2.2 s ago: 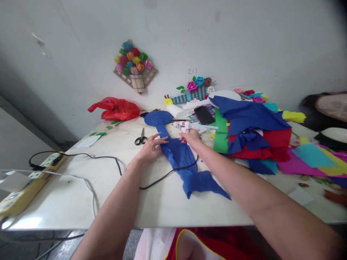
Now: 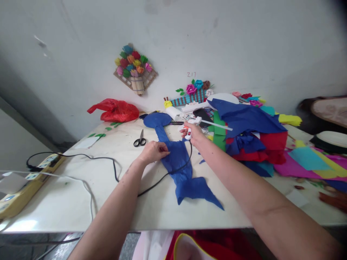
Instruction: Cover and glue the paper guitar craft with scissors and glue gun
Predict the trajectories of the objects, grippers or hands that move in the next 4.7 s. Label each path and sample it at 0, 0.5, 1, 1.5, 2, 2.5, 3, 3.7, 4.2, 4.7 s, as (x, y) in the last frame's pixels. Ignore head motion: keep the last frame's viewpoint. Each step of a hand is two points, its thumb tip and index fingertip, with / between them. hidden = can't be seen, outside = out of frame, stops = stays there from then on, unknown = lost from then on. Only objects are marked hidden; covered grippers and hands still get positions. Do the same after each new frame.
white hot glue gun: (190, 121) (191, 121) (191, 121) (190, 120) (187, 123) (184, 125) (184, 125) (185, 126) (182, 128) (184, 131)
blue crepe paper piece: (182, 168) (184, 167) (182, 165) (170, 139) (161, 138) (163, 136) (161, 136) stops
left hand: (169, 153)/(167, 153) (170, 169)/(177, 161) (173, 165)/(172, 165) (162, 138)/(158, 141) (148, 134)/(145, 136) (164, 139)/(161, 129) (163, 143)/(156, 130) (157, 138)/(154, 136) (158, 140)/(147, 125) (164, 149)/(155, 128)
right hand: (184, 122)/(184, 124) (187, 120)/(186, 123) (187, 120)/(187, 122) (187, 117)/(185, 121) (182, 125)/(181, 127) (178, 129)/(178, 129) (178, 129)/(179, 128) (179, 131)/(179, 135) (179, 135)/(182, 138) (181, 138)/(185, 141)

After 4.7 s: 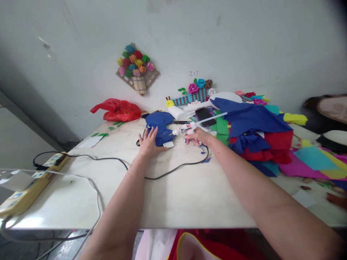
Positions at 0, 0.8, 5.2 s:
white hot glue gun: (187, 130) (180, 135) (179, 135)
left hand: (167, 148)/(158, 127) (154, 137)/(145, 141) (152, 135)/(153, 138)
right hand: (184, 138)/(188, 141) (177, 142)/(182, 145) (176, 143)/(184, 143)

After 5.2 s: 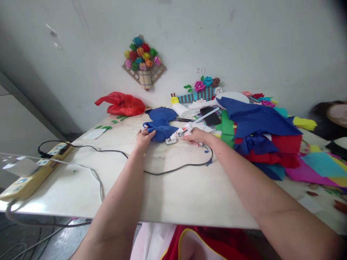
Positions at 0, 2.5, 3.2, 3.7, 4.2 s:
white hot glue gun: (183, 132) (190, 130) (190, 129) (194, 123) (191, 126)
right hand: (180, 140)/(188, 141) (187, 136)/(199, 140) (185, 135)/(195, 138) (189, 127)/(194, 134) (191, 133)/(191, 131)

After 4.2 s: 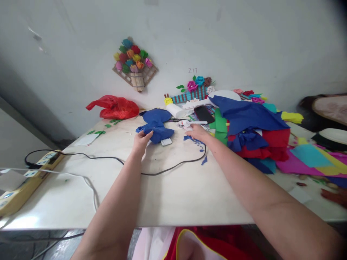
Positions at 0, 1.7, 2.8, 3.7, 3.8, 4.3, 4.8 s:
white hot glue gun: (185, 126) (182, 135) (183, 135) hidden hidden hidden hidden
blue crepe paper piece: (157, 132) (160, 133) (175, 131) (181, 154) stops
right hand: (185, 133)/(186, 131) (181, 131)/(179, 122) (180, 115)/(172, 117) (171, 143)/(169, 135) (171, 146)/(167, 136) (172, 147)/(171, 139) (174, 150)/(175, 145)

